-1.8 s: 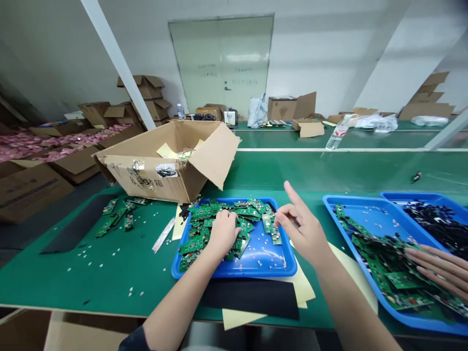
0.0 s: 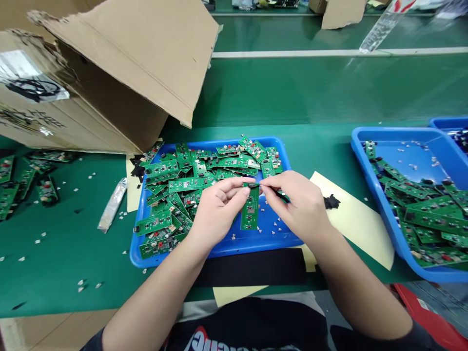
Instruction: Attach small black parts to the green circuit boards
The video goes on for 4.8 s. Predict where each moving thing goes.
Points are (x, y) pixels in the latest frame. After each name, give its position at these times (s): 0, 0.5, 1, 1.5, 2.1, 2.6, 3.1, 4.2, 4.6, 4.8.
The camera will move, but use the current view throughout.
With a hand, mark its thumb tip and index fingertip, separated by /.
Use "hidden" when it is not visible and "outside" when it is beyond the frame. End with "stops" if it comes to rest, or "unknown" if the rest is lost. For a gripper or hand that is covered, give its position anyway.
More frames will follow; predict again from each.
thin black foam strip: (271, 190) (272, 190) (269, 193) (264, 193) (273, 197) (284, 209) (297, 218) (262, 206) (273, 223) (262, 216)
green circuit board: (250, 207) (251, 206) (245, 208) (248, 215) (252, 215) (264, 231) (264, 224) (241, 197) (233, 199) (242, 203)
left hand: (251, 190)/(256, 183) (251, 189)/(255, 183) (249, 186)/(255, 185) (253, 194)/(252, 173) (259, 201)/(253, 191) (268, 227)/(264, 210) (273, 244)/(270, 207) (254, 205)/(247, 191) (248, 204)/(239, 196) (251, 210)/(246, 208)
right hand: (265, 188)/(260, 192) (267, 187)/(261, 194) (264, 190)/(258, 193) (264, 194)/(253, 176) (264, 201)/(262, 200) (275, 217)/(273, 212) (284, 230)/(276, 216) (279, 212)/(266, 217) (276, 255)/(262, 194) (266, 223)/(257, 214)

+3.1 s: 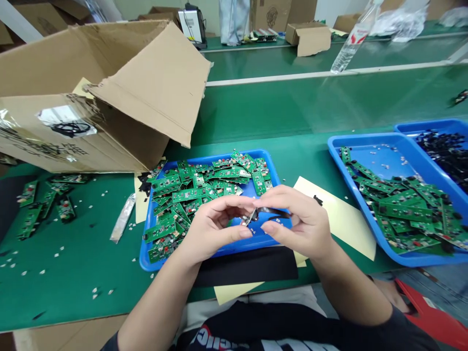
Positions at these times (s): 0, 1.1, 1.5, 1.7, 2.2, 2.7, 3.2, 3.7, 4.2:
thin black foam strip: (269, 211) (248, 206) (257, 219) (248, 214) (264, 217) (267, 217) (265, 207) (270, 205) (257, 211)
green circuit board: (247, 218) (232, 201) (225, 202) (232, 204) (236, 204) (246, 212) (252, 226) (241, 219) (243, 227)
left hand: (255, 233)/(254, 206) (243, 207)/(236, 195) (238, 206)/(228, 199) (241, 211)/(234, 207) (249, 215)/(231, 213) (254, 224)/(250, 217) (252, 221)/(257, 202) (249, 204)/(258, 215) (255, 212)/(258, 235)
right hand: (262, 221)/(253, 210) (262, 210)/(252, 215) (259, 242)/(247, 197) (251, 219)/(244, 212) (254, 215)/(252, 218) (258, 215)/(255, 221) (264, 205)/(254, 208) (266, 203)/(256, 206) (268, 208)/(256, 212)

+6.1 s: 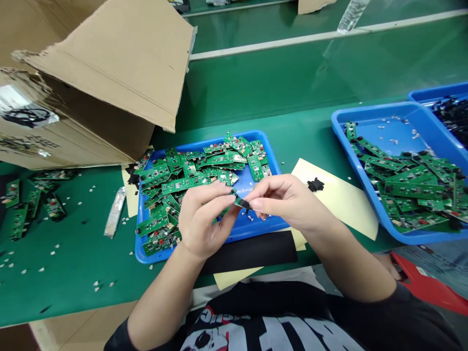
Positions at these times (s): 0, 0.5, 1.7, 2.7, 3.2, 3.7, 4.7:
thin black foam strip: (246, 205) (243, 203) (243, 194) (384, 172) (453, 160) outside (291, 150)
green circuit board: (236, 199) (235, 197) (237, 198) (245, 207) hidden hidden hidden
left hand: (238, 202)/(236, 200) (241, 203)/(236, 198) (240, 202)/(244, 183) (233, 193)/(229, 180) (228, 188)/(233, 178) (220, 164)/(218, 156) (233, 178)/(213, 152)
right hand: (246, 209)/(247, 205) (250, 207)/(242, 207) (248, 196)/(244, 201) (246, 214)/(246, 198) (436, 159)/(453, 163) outside (291, 126)/(297, 116)

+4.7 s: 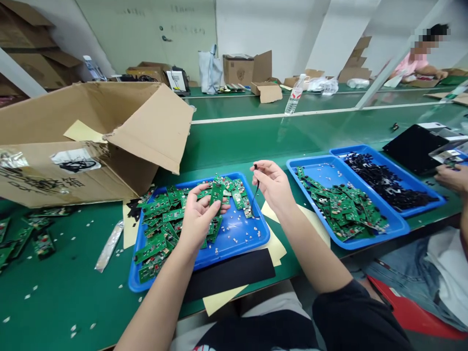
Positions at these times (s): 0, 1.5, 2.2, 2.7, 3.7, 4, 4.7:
thin black foam strip: (257, 185) (241, 192) (241, 190) (252, 182) (254, 189) (264, 186) (235, 204)
green circuit board: (214, 196) (220, 219) (218, 218) (224, 218) (220, 220) (227, 218) (226, 213)
left hand: (223, 203)/(210, 188) (235, 217)/(233, 221) (240, 218)/(233, 215) (240, 219)/(237, 218) (240, 218)/(237, 223) (242, 221)/(231, 209) (232, 209)/(228, 210)
right hand: (254, 173)/(257, 167) (242, 172)/(248, 169) (242, 174)/(248, 171) (255, 168)/(261, 165) (261, 168)/(267, 166) (264, 166)/(266, 164) (236, 206)/(229, 203)

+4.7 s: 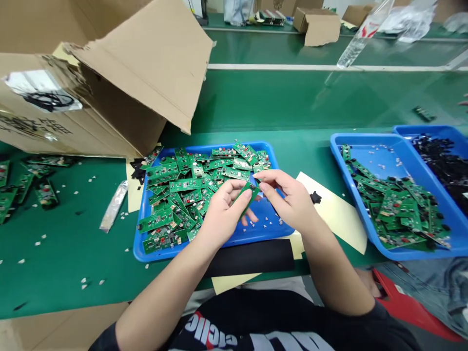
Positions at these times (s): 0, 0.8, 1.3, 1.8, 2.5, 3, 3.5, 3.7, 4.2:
thin black foam strip: (262, 183) (255, 189) (251, 189) (260, 187) (258, 193) (265, 185) (256, 193) (257, 194) (260, 196)
green circuit board: (248, 193) (248, 203) (245, 202) (246, 203) (248, 199) (249, 190) (239, 186) (237, 187) (243, 195)
left hand: (257, 191)/(250, 189) (257, 195)/(255, 188) (254, 190)/(249, 192) (251, 186)/(245, 188) (254, 194)/(250, 200) (252, 197)/(261, 189) (249, 193)/(245, 174) (247, 193)/(242, 176) (246, 197)/(252, 188)
right hand: (263, 186)/(253, 180) (260, 192)/(250, 165) (254, 192)/(245, 167) (258, 192)/(249, 179) (264, 189)/(253, 188) (273, 183)/(263, 172) (263, 200)/(254, 200) (264, 201)/(256, 199) (258, 201)/(252, 199)

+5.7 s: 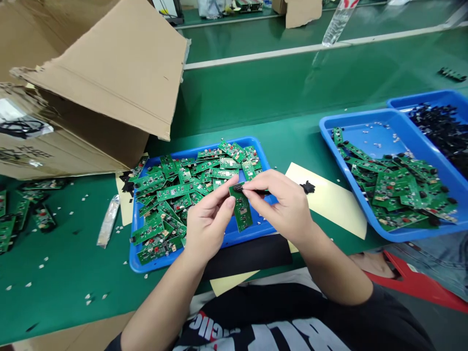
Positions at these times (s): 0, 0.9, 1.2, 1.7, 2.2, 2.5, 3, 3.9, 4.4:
thin black foam strip: (257, 191) (245, 196) (266, 192) (265, 199) (267, 203) (264, 205) (266, 199) (249, 224) (244, 205)
green circuit board: (241, 207) (227, 219) (237, 206) (236, 205) (231, 200) (229, 202) (227, 203) (236, 225) (232, 200)
left hand: (233, 200)/(236, 180) (241, 199)/(244, 216) (250, 216)/(250, 196) (235, 213)/(245, 212) (230, 206)/(238, 204) (229, 208)/(235, 210) (228, 211)/(231, 217) (238, 234)/(229, 235) (243, 214)/(239, 193)
right hand: (248, 192)/(244, 198) (252, 194)/(242, 193) (277, 178)/(288, 134) (253, 204)/(242, 198) (256, 203)/(256, 214) (255, 206)/(258, 217) (248, 199)/(244, 206) (251, 225)/(242, 228) (249, 208)/(240, 213)

